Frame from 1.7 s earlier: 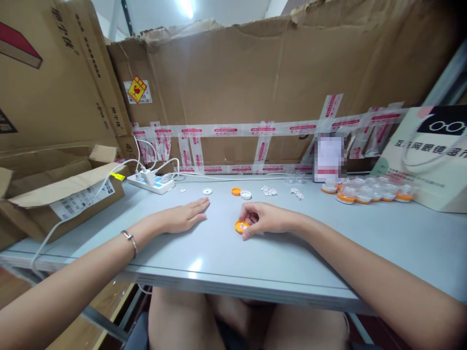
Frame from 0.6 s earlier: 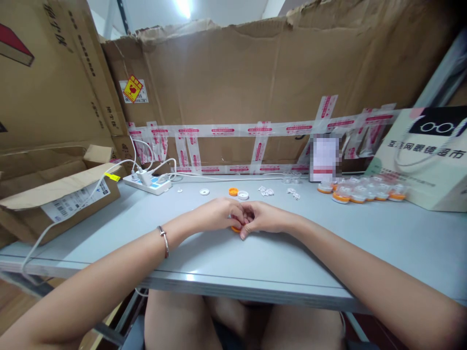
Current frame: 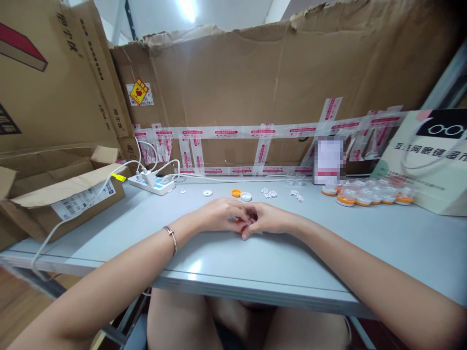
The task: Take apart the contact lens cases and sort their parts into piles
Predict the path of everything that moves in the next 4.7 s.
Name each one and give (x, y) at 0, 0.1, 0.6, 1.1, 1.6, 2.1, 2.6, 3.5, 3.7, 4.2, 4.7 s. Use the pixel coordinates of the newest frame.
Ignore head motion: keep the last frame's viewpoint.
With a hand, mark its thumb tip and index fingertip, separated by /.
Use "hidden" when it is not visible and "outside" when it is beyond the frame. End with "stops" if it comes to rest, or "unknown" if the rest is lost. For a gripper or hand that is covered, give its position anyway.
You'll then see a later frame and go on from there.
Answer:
tiny white gear: hidden (240, 210) (199, 209) (200, 205) (204, 205) (200, 208) stops
left hand: (246, 227)/(247, 226) (237, 213)/(239, 215) (197, 208)/(196, 210) (200, 203)/(199, 206) (204, 205)/(205, 204) (200, 207)/(201, 207) (239, 224)/(240, 224) (238, 221)/(232, 224) (239, 221)/(231, 224) (236, 216)/(233, 220) (175, 198)/(175, 199)
right hand: (242, 241)/(241, 224) (242, 241)/(242, 224) (242, 236)/(240, 222) (241, 236)/(240, 223) (241, 235)/(241, 223) (241, 234)/(240, 223) stops

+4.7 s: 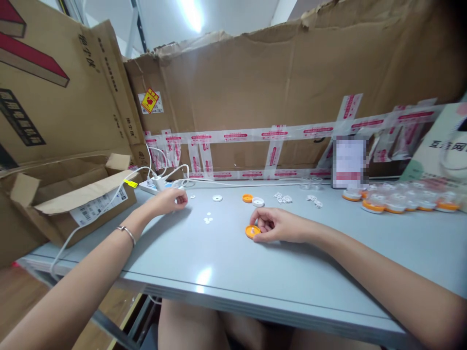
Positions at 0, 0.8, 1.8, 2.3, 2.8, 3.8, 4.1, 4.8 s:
orange plastic ring: (252, 231) (253, 231) (209, 188) (210, 197) stops
orange plastic ring: (373, 208) (373, 208) (373, 208) (372, 208) (355, 220) (262, 230) (257, 232) hidden
white round case base: (373, 211) (373, 211) (373, 211) (371, 212) (355, 224) (263, 235) hidden hidden
clear plastic case cap: (374, 199) (374, 199) (374, 199) (374, 199) (357, 208) (267, 220) (258, 219) (257, 208)
white lens basket holder: hidden hidden hidden hidden hidden (267, 221) (258, 221) (256, 211)
white gear with stem: hidden (253, 231) (252, 232) (252, 232) (250, 234) (193, 181) (192, 196) (192, 196)
left hand: (185, 203)/(185, 204) (230, 224)/(231, 213) (213, 193)/(213, 189) (212, 196)/(211, 187) (250, 233)/(253, 237) (194, 183)/(197, 180) (261, 247)/(257, 223) (264, 230)/(253, 219)

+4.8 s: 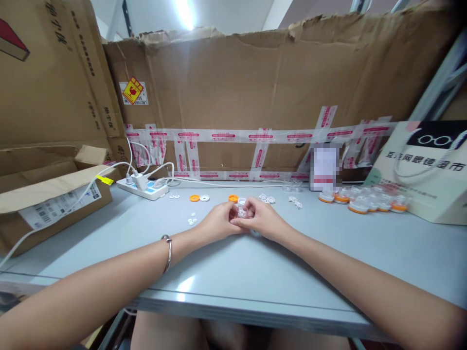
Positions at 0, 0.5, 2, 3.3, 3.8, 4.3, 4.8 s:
clear plastic case cap: (243, 209) (243, 213) (277, 178) hidden hidden hidden hidden
white lens basket holder: (242, 213) (243, 218) (241, 221) (242, 219) (244, 207) (247, 204) (243, 200)
left hand: (250, 232)/(239, 221) (249, 239)/(239, 228) (248, 245)/(242, 227) (248, 238)/(245, 227) (248, 233)/(245, 223) (241, 208)/(249, 196) (244, 208)/(248, 202)
right hand: (233, 223)/(247, 215) (236, 225)/(247, 221) (275, 179)/(277, 177) (243, 221)/(239, 226) (243, 212)/(241, 211) (248, 208)/(248, 198) (250, 202)/(245, 204)

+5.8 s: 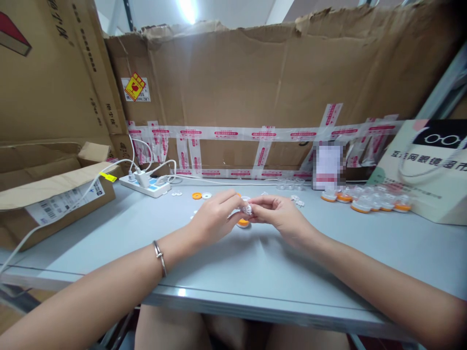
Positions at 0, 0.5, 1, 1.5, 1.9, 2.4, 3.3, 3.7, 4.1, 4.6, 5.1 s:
white lens basket holder: (247, 209) (233, 176) (235, 180) (239, 190) (242, 193) (248, 200) (251, 198) (246, 198) (237, 193) (239, 193) (244, 194)
small white basket cover: hidden (272, 185) (271, 195) hidden hidden hidden hidden hidden hidden hidden hidden
small white basket cover: hidden hidden hidden hidden hidden hidden hidden (250, 201) (271, 194) (271, 199) hidden
left hand: (245, 211)/(247, 212) (237, 181)/(237, 180) (236, 182)/(237, 180) (241, 191)/(236, 191) (244, 198)/(247, 193) (244, 203)/(247, 202) (247, 204)/(250, 200) (242, 201)/(245, 198) (238, 198)/(241, 194) (239, 199)/(243, 194) (246, 203)/(248, 190)
right hand: (246, 207)/(244, 208) (269, 185)/(272, 186) (270, 196)/(270, 196) (240, 192)/(239, 193) (247, 194)/(246, 193) (247, 197)/(240, 196) (253, 194)/(245, 196) (250, 193)/(249, 199) (272, 194)/(272, 196) (269, 187)/(272, 191) (247, 194)/(245, 201)

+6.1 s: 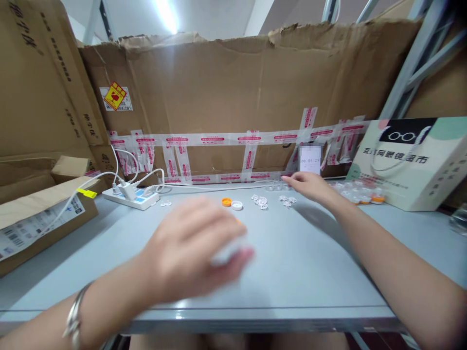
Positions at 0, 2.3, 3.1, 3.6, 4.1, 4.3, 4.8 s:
right hand: (279, 181)/(288, 191) (228, 213)/(227, 207) (238, 234)/(235, 226) (235, 233)/(237, 225) (235, 233)/(237, 224) (235, 233)/(235, 224) (234, 233)/(232, 224)

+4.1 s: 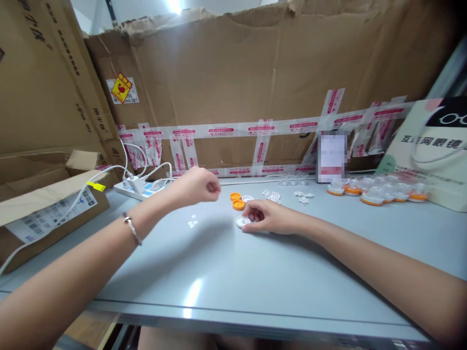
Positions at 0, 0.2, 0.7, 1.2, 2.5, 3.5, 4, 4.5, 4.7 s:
left hand: (214, 197)/(217, 199) (185, 207)/(188, 212) (194, 213)/(198, 215) (244, 222)/(245, 225) (194, 201)/(195, 205) (244, 218)/(238, 219) (241, 218)/(234, 221) (243, 225)/(236, 224) (240, 220)/(234, 223)

